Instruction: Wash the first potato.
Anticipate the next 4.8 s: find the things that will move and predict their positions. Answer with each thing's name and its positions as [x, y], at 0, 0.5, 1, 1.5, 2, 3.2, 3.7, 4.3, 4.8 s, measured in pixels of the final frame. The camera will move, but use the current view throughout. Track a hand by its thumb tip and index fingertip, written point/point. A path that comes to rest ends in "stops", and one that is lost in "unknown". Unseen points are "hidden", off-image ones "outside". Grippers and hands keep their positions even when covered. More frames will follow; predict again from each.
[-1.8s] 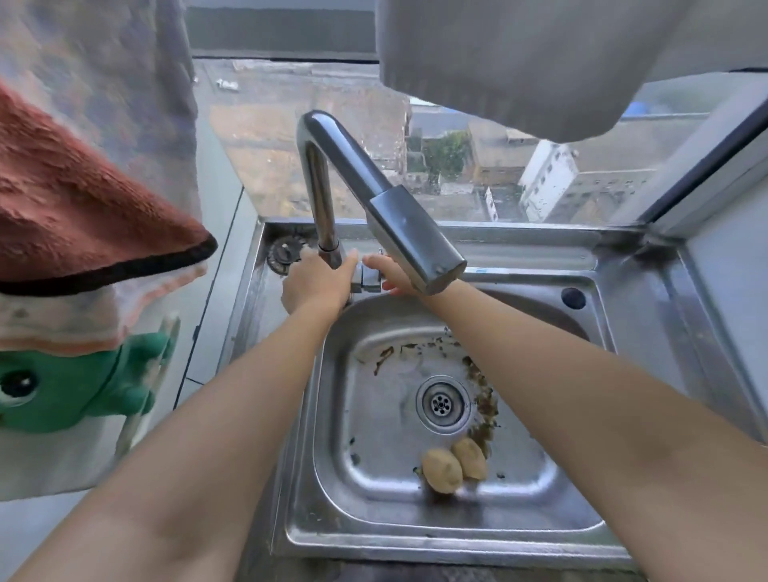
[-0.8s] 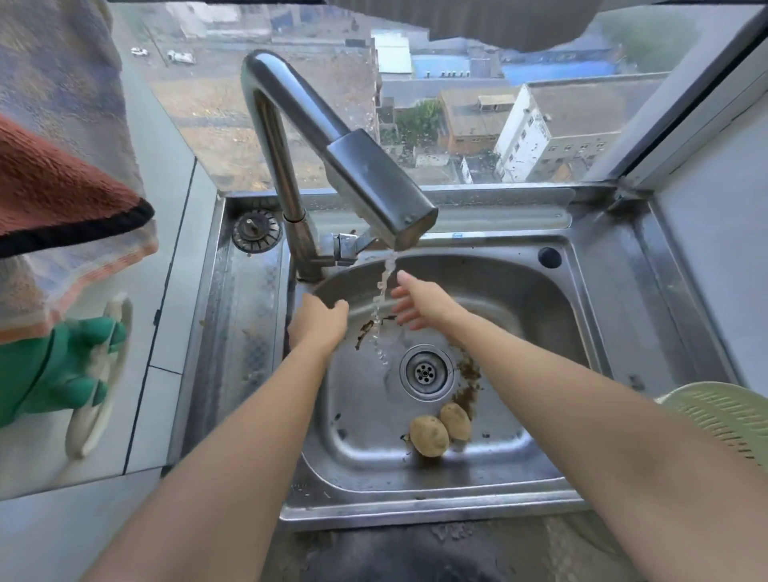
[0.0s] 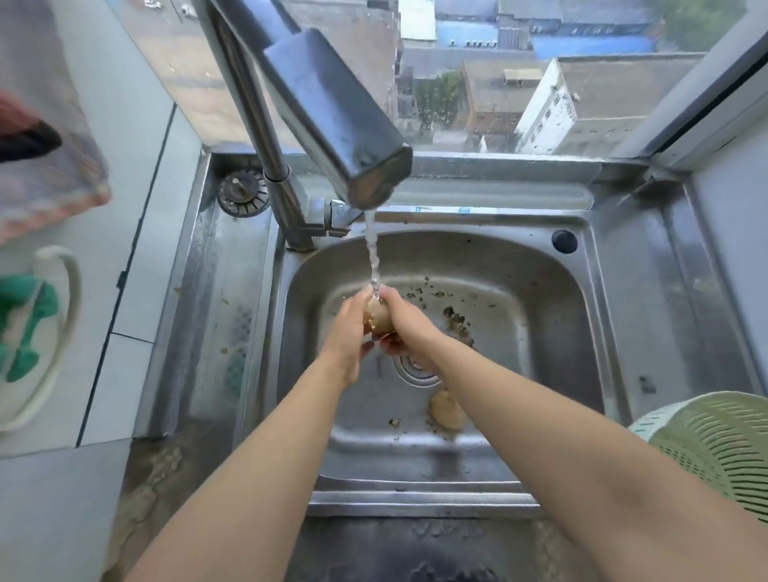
larger round yellow potato: [378, 316] [379, 307] [380, 296] [365, 296] [382, 296] [386, 298] [371, 297] [388, 306] [379, 296]
left hand: [373, 289]/[382, 303] [350, 268]/[373, 276] [359, 273]/[381, 298] [325, 285]/[366, 324] [364, 265]/[402, 312] [349, 275]/[370, 287] [355, 294]/[369, 326] [376, 269]/[403, 329] [349, 269]/[392, 317]
right hand: [384, 287]/[373, 319] [352, 267]/[358, 271] [387, 261]/[377, 282] [346, 287]/[349, 282] [386, 250]/[365, 269] [359, 276]/[361, 268] [348, 302]/[345, 274] [392, 256]/[371, 276] [388, 259]/[363, 266]

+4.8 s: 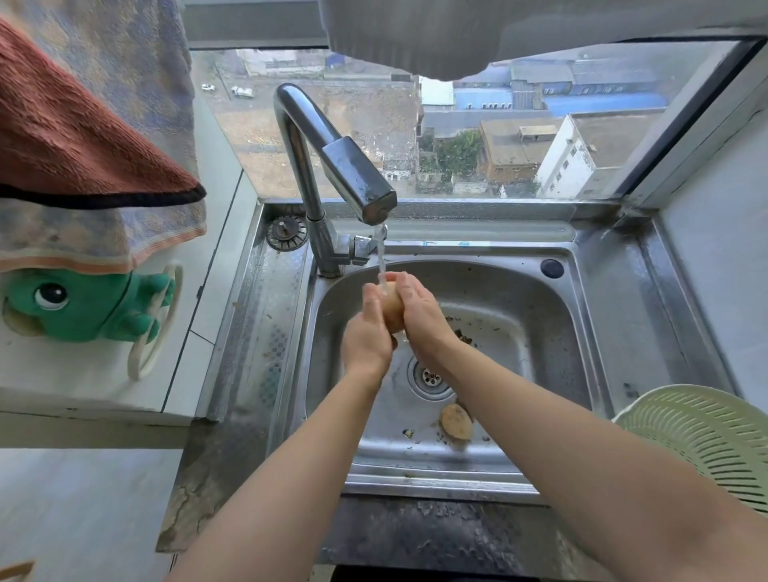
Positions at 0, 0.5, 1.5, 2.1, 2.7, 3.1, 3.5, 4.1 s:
larger round yellow potato: [390, 305] [385, 304] [399, 303] [389, 306] [381, 308] [386, 305] [392, 310] [360, 304]
left hand: [367, 283]/[400, 323] [356, 287]/[392, 337] [387, 284]/[409, 330] [365, 286]/[385, 292] [355, 277]/[379, 298] [365, 276]/[386, 275] [394, 287]/[399, 289] [338, 285]/[364, 303]
right hand: [397, 276]/[378, 282] [376, 305]/[379, 276] [406, 273]/[396, 280] [402, 273]/[383, 297] [383, 285]/[372, 311] [395, 274]/[374, 307] [403, 274]/[387, 319] [385, 285]/[383, 297]

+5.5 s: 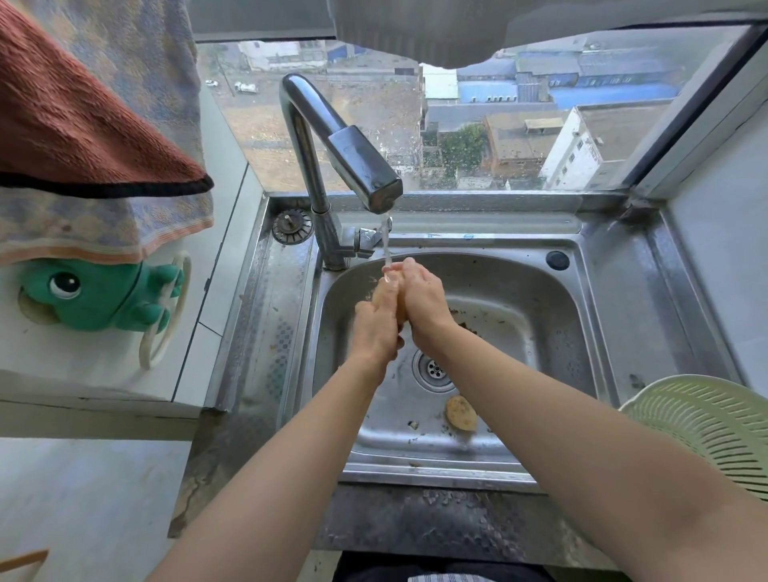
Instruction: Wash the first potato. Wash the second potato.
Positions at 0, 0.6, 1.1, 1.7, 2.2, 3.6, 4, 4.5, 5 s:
larger round yellow potato: [389, 294] [387, 290] [390, 286] [393, 291] [390, 299] [361, 319] [275, 379] [270, 375] [270, 375]
left hand: [384, 271]/[408, 314] [365, 268]/[396, 307] [367, 281]/[396, 305] [361, 289]/[379, 318] [380, 266]/[396, 275] [376, 296]/[354, 309] [302, 382]/[259, 365] [372, 366]/[378, 368] [388, 365]/[396, 368]
right hand: [402, 260]/[381, 273] [392, 263]/[377, 266] [375, 287]/[380, 268] [381, 274]/[385, 271] [396, 270]/[383, 302] [384, 311]/[376, 322] [353, 333]/[341, 345] [431, 378]/[431, 386] [455, 406]/[453, 392]

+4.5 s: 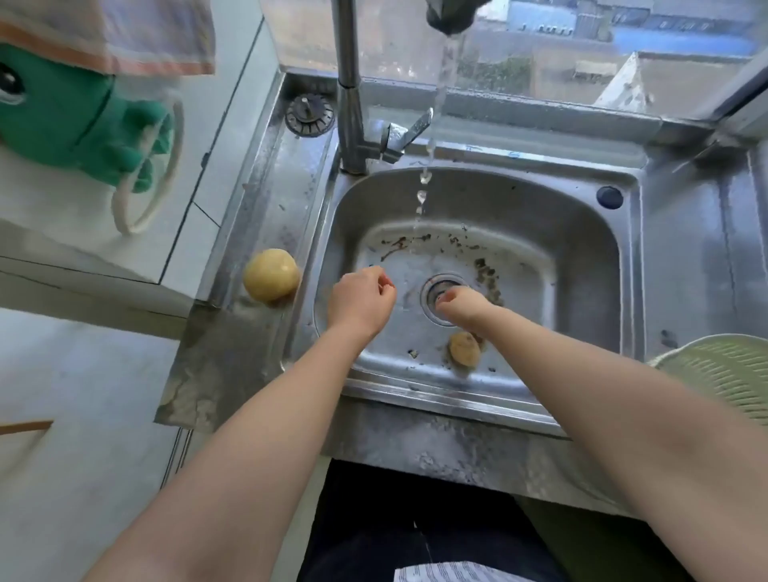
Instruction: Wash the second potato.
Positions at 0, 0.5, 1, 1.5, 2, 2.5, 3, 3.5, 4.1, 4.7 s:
smaller oval yellow potato: [463, 349] [459, 348] [462, 339] [415, 260] [420, 226] [420, 215] [421, 207] [421, 203] [424, 201] [407, 207]
left hand: [383, 283]/[388, 287] [399, 287]/[406, 293] [399, 282]/[404, 291] [407, 235]/[408, 263] [409, 201]/[421, 238] [408, 196]/[408, 208] [409, 185]/[433, 214] [402, 196]/[426, 213] [408, 177]/[428, 224] [374, 205]/[405, 232]
right hand: [443, 308]/[442, 315] [460, 341]/[459, 328] [459, 339]/[459, 320] [413, 242]/[408, 251] [419, 203]/[404, 211] [419, 190]/[412, 194] [423, 179]/[413, 179] [405, 194]/[399, 191] [436, 176]/[406, 197] [415, 177]/[394, 190]

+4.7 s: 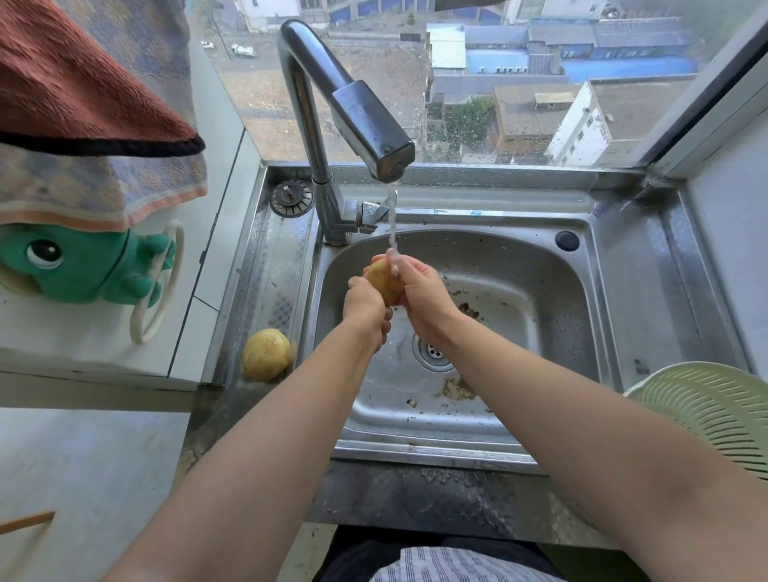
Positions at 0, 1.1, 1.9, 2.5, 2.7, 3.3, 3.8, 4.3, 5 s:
smaller oval yellow potato: [384, 281] [388, 285] [389, 277] [384, 278] [405, 277] [383, 273] [389, 275] [389, 274] [384, 282]
left hand: [356, 279]/[386, 301] [361, 271]/[384, 297] [357, 258]/[382, 289] [345, 261]/[371, 286] [395, 245]/[394, 278] [353, 255]/[389, 299] [358, 260]/[389, 295] [394, 250]/[390, 284] [368, 241]/[391, 268]
right hand: [389, 253]/[371, 266] [381, 266]/[371, 264] [374, 270]/[372, 262] [374, 272]/[373, 257] [408, 242]/[391, 257] [376, 261]/[374, 259] [395, 253]/[383, 256] [396, 249]/[385, 269] [389, 252]/[360, 285]

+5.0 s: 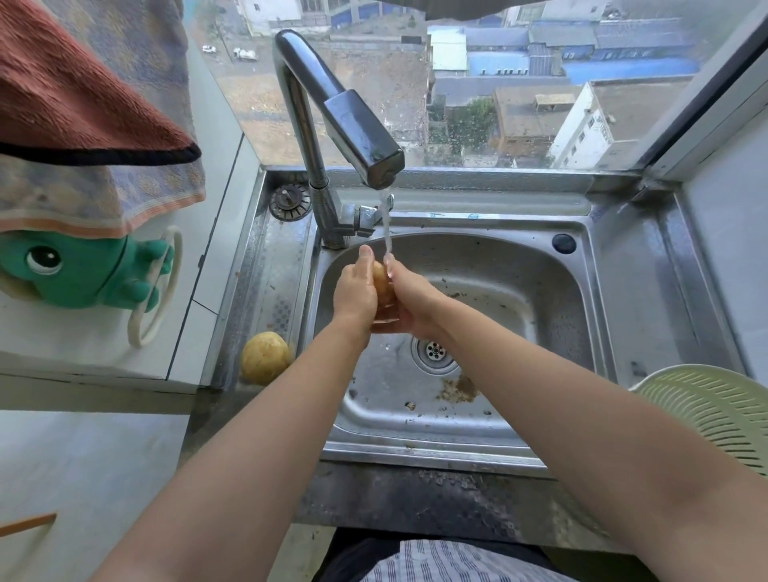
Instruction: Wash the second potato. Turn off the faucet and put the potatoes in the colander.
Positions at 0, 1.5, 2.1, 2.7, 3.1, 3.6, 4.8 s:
smaller oval yellow potato: [380, 286] [371, 290] [370, 278] [364, 318] [292, 321] hidden hidden
left hand: [365, 245]/[388, 272] [356, 260]/[376, 266] [357, 259]/[372, 264] [334, 296]/[339, 302] [291, 366]/[260, 340] [301, 329]/[295, 303] [326, 202]/[324, 203]
right hand: [385, 256]/[357, 288] [357, 270]/[351, 284] [356, 278]/[365, 274] [358, 304]/[358, 315] [278, 313]/[298, 305] [314, 310]/[314, 312] [367, 210]/[367, 215]

